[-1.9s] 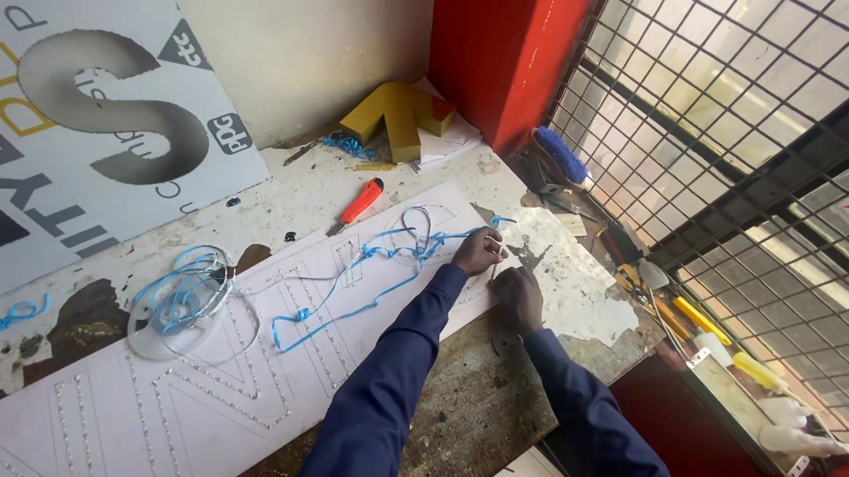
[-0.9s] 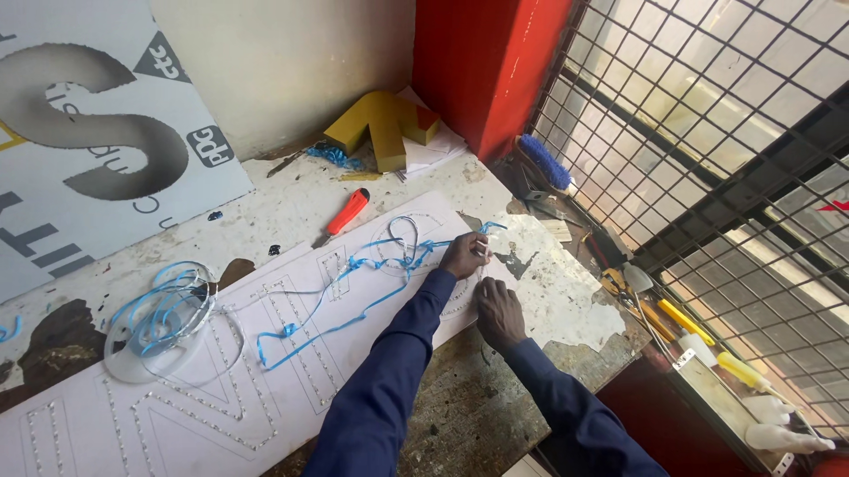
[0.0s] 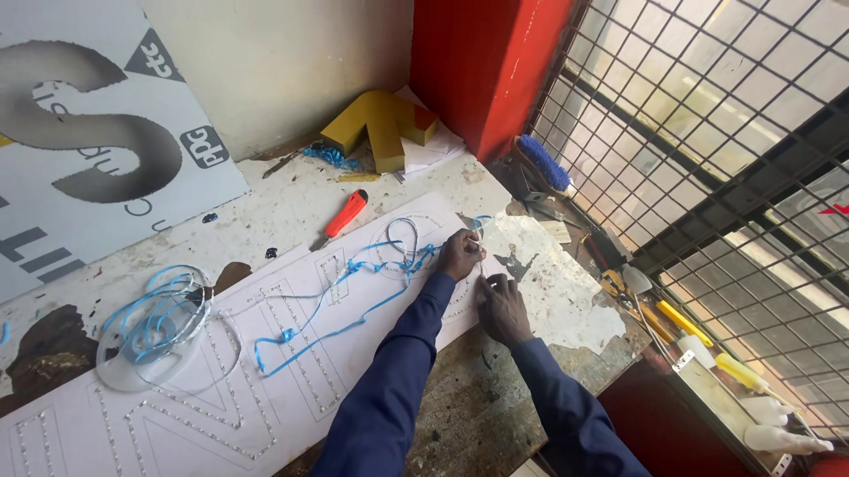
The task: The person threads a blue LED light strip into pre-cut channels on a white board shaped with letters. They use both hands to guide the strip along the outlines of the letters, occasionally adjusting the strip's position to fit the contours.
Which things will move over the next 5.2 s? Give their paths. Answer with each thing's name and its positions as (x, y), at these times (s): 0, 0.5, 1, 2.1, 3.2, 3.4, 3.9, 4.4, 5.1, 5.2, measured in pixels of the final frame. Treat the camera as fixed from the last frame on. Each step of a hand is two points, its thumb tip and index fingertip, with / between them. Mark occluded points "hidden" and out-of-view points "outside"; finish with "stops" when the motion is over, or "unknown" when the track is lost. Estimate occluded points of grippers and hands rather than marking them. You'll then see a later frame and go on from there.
LED light strip with blue backing: (395, 257) (395, 257) (396, 258) (392, 259) (377, 263) (377, 262) (379, 264) (383, 261) (347, 255) (317, 243)
left hand: (484, 256)/(482, 240) (485, 253)/(481, 239) (482, 254)/(480, 242) (466, 226)/(470, 209) (457, 236)/(452, 220) (451, 237)/(449, 219) (447, 244)/(448, 224) (446, 246)/(445, 220) (344, 230)/(337, 222) (366, 222)/(365, 210)
right hand: (483, 306)/(479, 279) (485, 308)/(478, 283) (484, 302)/(480, 285) (483, 302)/(482, 279) (478, 306)/(472, 275) (477, 306)/(471, 278) (473, 294)/(471, 271) (473, 291)/(468, 263) stops

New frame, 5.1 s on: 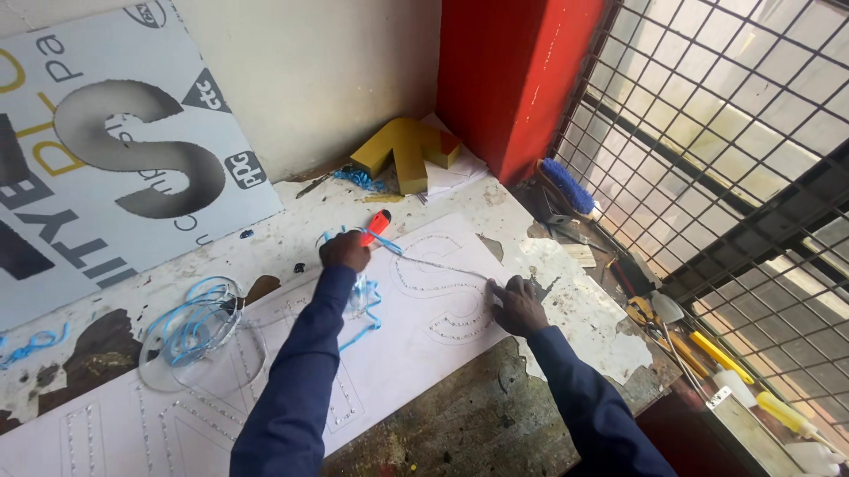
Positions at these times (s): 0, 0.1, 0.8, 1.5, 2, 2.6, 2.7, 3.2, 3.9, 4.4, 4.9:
LED light strip with blue backing: (369, 272) (341, 259) (357, 273) stops
left hand: (367, 248)/(361, 240) (388, 240)/(388, 229) (472, 271)/(473, 272) (455, 269)/(457, 269) (449, 264)/(444, 264) (447, 269)/(446, 271) (448, 270)/(448, 271) (458, 264)/(450, 273) (458, 263)/(449, 271) (455, 270)/(449, 274) (453, 272)/(449, 278)

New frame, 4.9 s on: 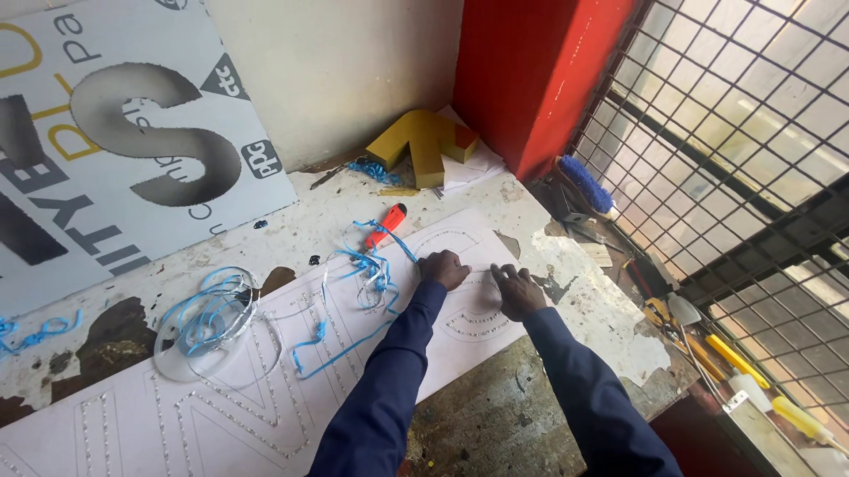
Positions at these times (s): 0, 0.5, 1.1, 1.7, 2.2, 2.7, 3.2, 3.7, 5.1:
left hand: (467, 268)/(462, 273) (468, 269)/(455, 267) (430, 274)/(425, 280) (430, 274)/(423, 280) (428, 274)/(422, 280) (426, 271)/(423, 274) (417, 268)/(415, 265) (423, 259)/(420, 256) (430, 249)/(432, 250)
right hand: (508, 305)/(490, 270) (504, 300)/(489, 275) (502, 295)/(486, 277) (484, 298)/(465, 277) (470, 305)/(454, 280) (463, 299)/(441, 277) (458, 302)/(436, 282) (455, 299)/(430, 280) (452, 297)/(428, 271)

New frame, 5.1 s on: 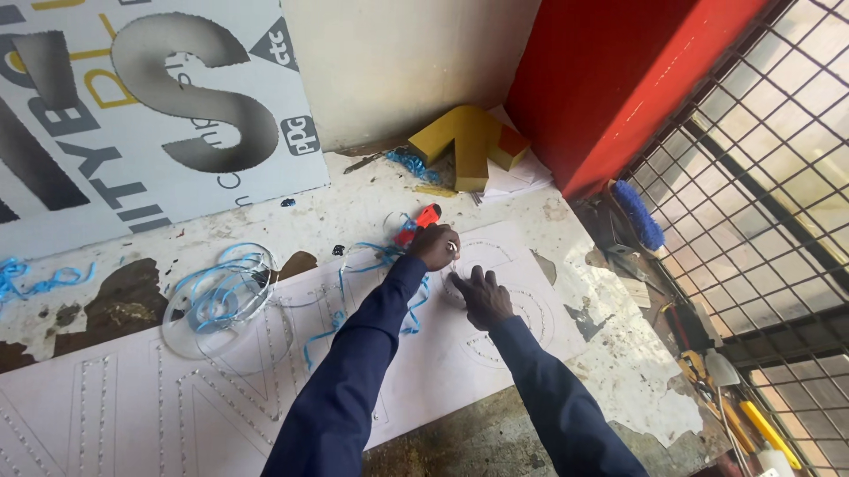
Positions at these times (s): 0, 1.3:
left hand: (457, 251)/(458, 253) (464, 311)/(463, 289)
right hand: (473, 306)/(451, 274) (473, 273)/(459, 256)

